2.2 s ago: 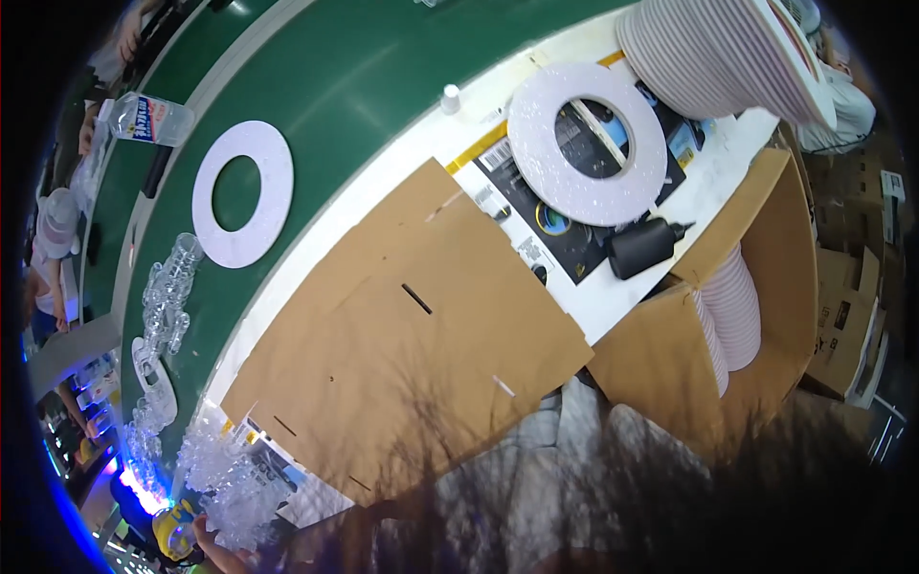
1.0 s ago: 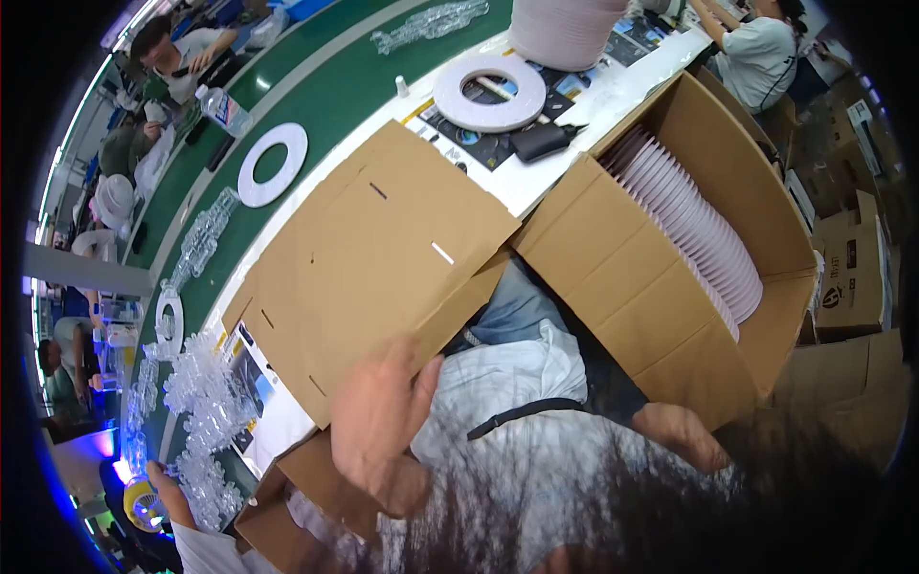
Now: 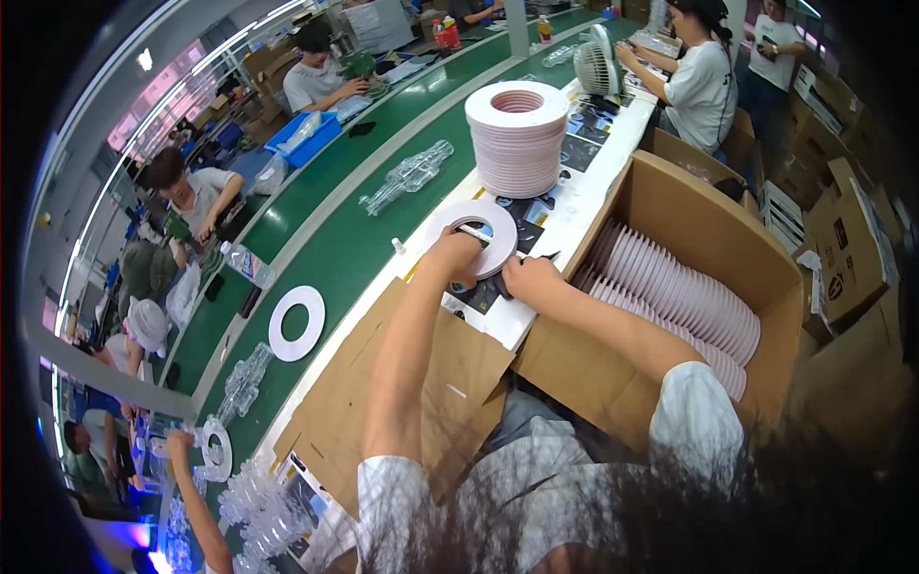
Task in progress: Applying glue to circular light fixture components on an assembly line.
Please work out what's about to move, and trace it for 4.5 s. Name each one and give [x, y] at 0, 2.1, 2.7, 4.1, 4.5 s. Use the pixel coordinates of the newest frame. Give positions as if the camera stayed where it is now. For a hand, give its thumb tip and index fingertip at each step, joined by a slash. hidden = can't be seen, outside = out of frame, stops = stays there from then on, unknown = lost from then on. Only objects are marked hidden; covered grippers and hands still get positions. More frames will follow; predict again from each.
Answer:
black glue bottle: [514, 276] [392, 300] [386, 304] [399, 308] [398, 308]
white glittery ring: [472, 237] [376, 377] stops
small stack of white rings: [474, 241] [395, 385] stops
left hand: [463, 285]/[463, 266] [355, 361]/[341, 337] [353, 359]/[339, 345] stops
right hand: [519, 282]/[517, 273] [381, 305]/[386, 295] [379, 306]/[384, 295] [424, 253]/[410, 287] [420, 258]/[410, 288]

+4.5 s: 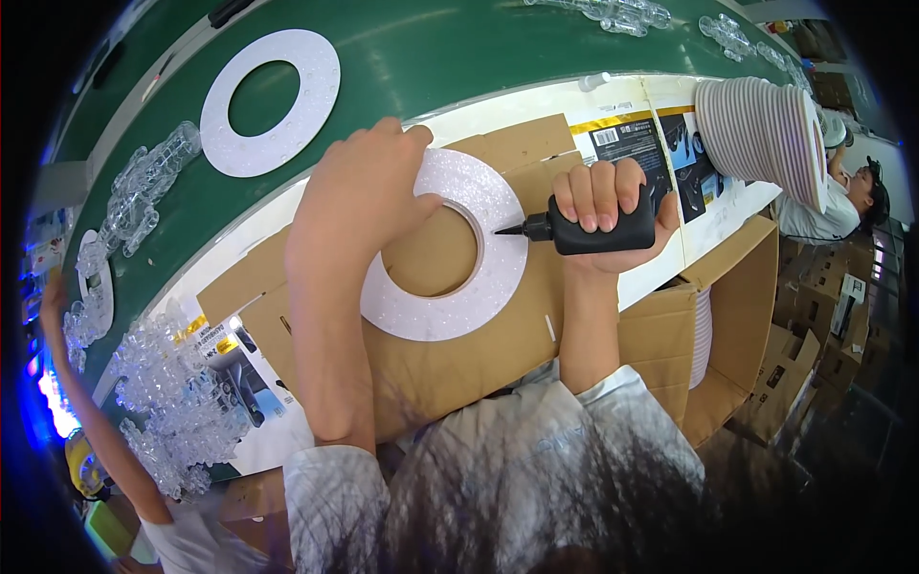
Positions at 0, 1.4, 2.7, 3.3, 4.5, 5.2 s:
black glue bottle: [600, 224] [617, 218] [604, 225] [589, 227] [572, 229] [586, 237]
white glittery ring: [435, 245] [433, 240] [436, 231] [436, 229] stops
left hand: [423, 193]/[408, 159] [423, 190]/[409, 155] [411, 176]/[415, 141] [422, 182]/[423, 131] stops
right hand: [682, 197]/[633, 212] [685, 202]/[648, 204] [676, 191]/[639, 208] [656, 199]/[616, 212] [638, 187]/[600, 209] [643, 195]/[605, 221]

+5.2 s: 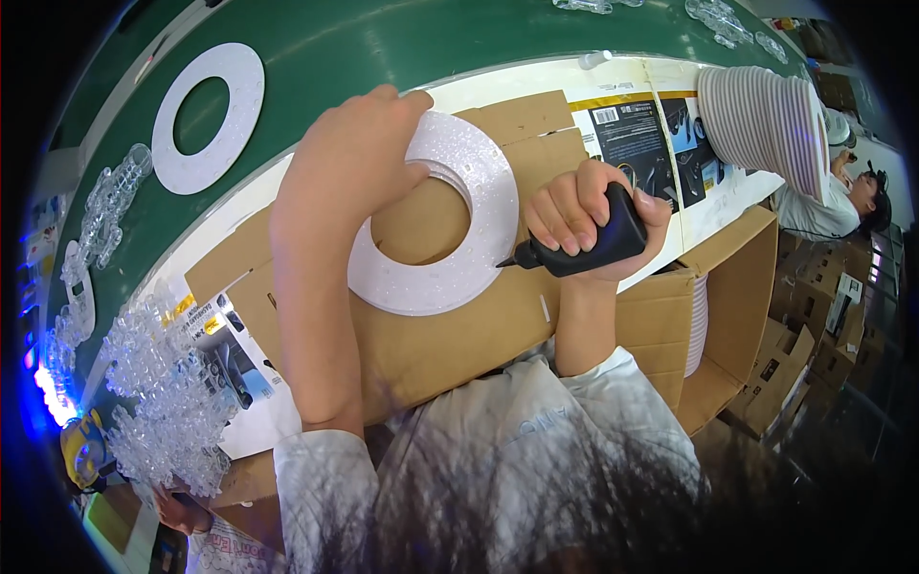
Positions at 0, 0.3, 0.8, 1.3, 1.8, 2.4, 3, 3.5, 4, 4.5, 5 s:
black glue bottle: [589, 237] [599, 232] [604, 228] [599, 234] [543, 252] [546, 253] [532, 269] [528, 271] [525, 275] [496, 283] [483, 279]
right hand: [653, 195]/[611, 221] [668, 190]/[627, 215] [672, 200]/[631, 213] [674, 187]/[628, 212] [620, 221]/[568, 238] [618, 226]/[569, 240] [602, 227]/[552, 261] [590, 237]/[542, 262] [585, 244]/[539, 265] [579, 251]/[525, 273] [557, 248]/[507, 267]

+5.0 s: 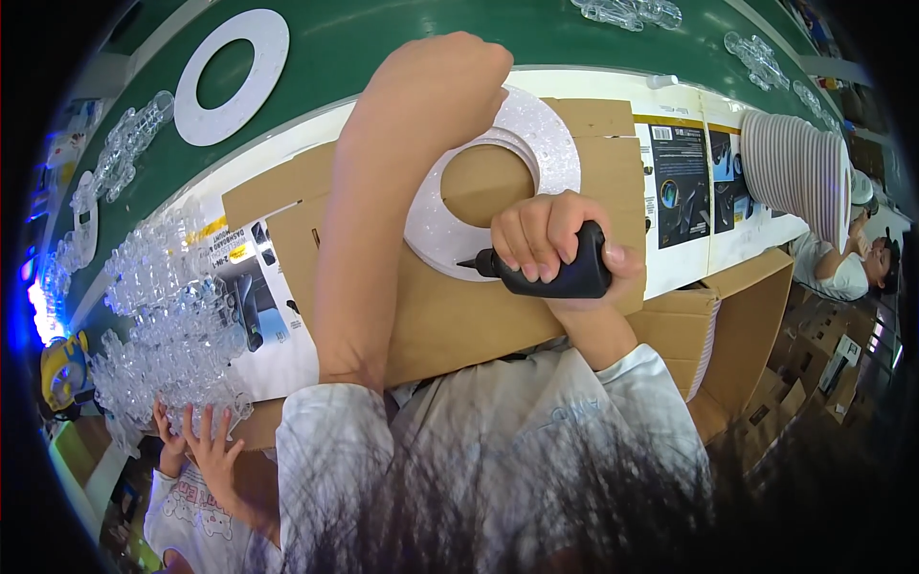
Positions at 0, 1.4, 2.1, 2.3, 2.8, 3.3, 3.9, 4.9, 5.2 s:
black glue bottle: [553, 265] [592, 228] [657, 210] [652, 205] [652, 200] [642, 197] stops
white glittery ring: [490, 178] [491, 179] [408, 3] [388, 10] outside [381, 16] [392, 7] stops
left hand: [482, 89]/[469, 84] [478, 130]/[479, 89] [311, 44]/[279, 39] [302, 44]/[267, 44] [308, 40]/[274, 35] [321, 16]/outside outside [525, 101]/[523, 73] [524, 104]/[518, 78]
right hand: [628, 254]/[575, 260] [669, 207]/[623, 213] [710, 186]/[690, 192] [701, 181]/[680, 189] [698, 179]/[678, 184] [691, 174]/[671, 181] [697, 178]/[676, 180] [692, 186]/[660, 180] [695, 185]/[662, 181]

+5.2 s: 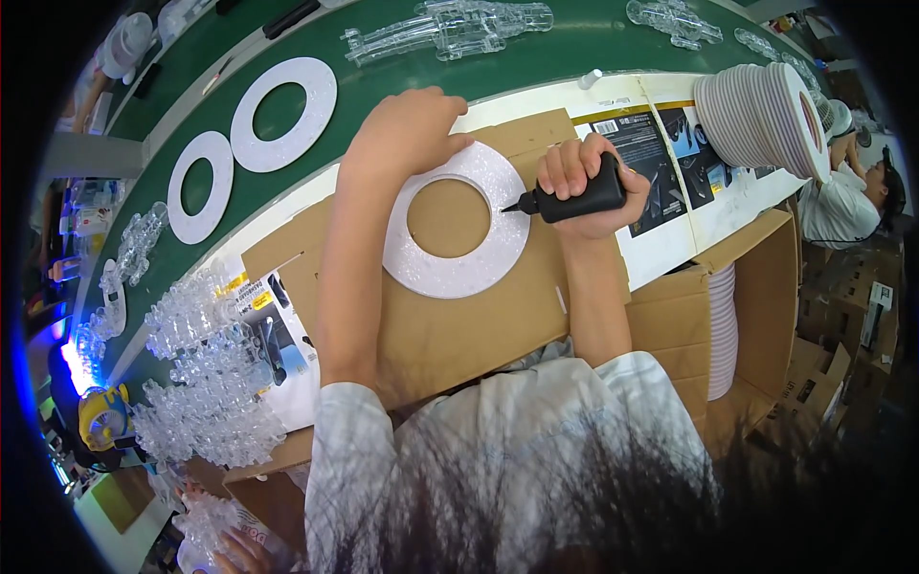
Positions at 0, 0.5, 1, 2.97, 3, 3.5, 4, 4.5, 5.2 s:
black glue bottle: [579, 191] [576, 203] [570, 202] [594, 193] [593, 194] [588, 201] [565, 206] [561, 204] [549, 212]
small stack of white rings: [451, 218] [450, 218] [450, 218] [451, 213] [451, 214] [455, 207] [456, 191] stops
left hand: [458, 137]/[452, 113] [460, 138]/[452, 118] [458, 137]/[448, 121] [462, 146]/[470, 113] [463, 152]/[472, 114] [452, 170]/[463, 132] [442, 150]/[446, 115] [444, 154]/[443, 115] [449, 153]/[450, 107]
right hand: [629, 166]/[594, 172] [633, 162]/[592, 184] [621, 168]/[584, 184] [644, 170]/[607, 176] [643, 170]/[606, 176] [643, 170]/[607, 185] [612, 182]/[576, 191] [607, 177]/[572, 188] [595, 186]/[560, 199]

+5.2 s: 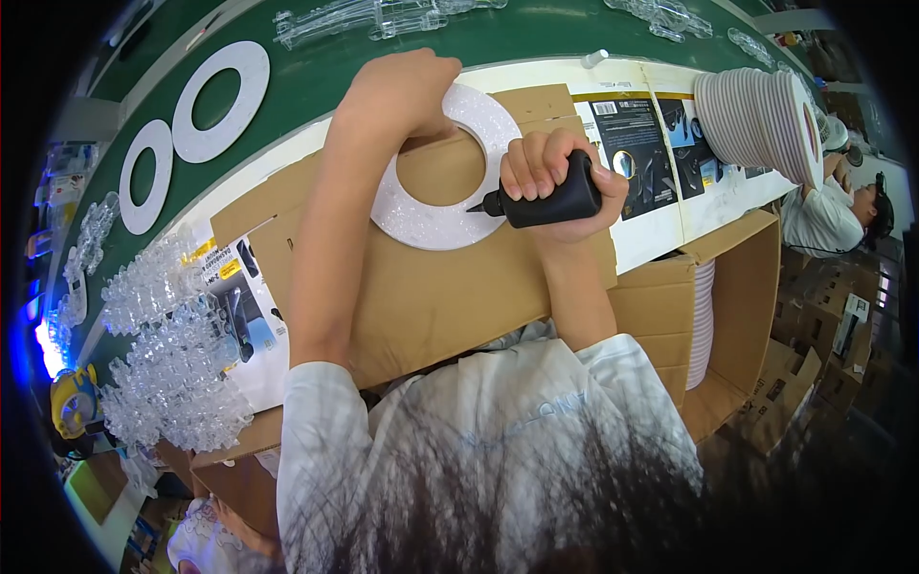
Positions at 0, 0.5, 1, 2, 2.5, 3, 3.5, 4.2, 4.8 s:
black glue bottle: [550, 194] [554, 180] [490, 106] [419, 128] [419, 130] [396, 154] [399, 157] [426, 176] [425, 173]
left hand: [435, 127]/[440, 79] [490, 76]/[453, 70] [491, 136]/[487, 85] [443, 71]/[426, 90] [443, 71]/[430, 89] [418, 92]/[398, 124] [413, 99]/[391, 133] [434, 124]/[416, 159] unknown
right hand: [603, 169]/[563, 181] [621, 149]/[573, 152] [535, 146]/[528, 72] [387, 167]/[406, 154] [387, 171]/[405, 157] [376, 192]/[394, 188] [376, 196]/[393, 193] [403, 218]/[426, 209] [405, 218]/[428, 209]

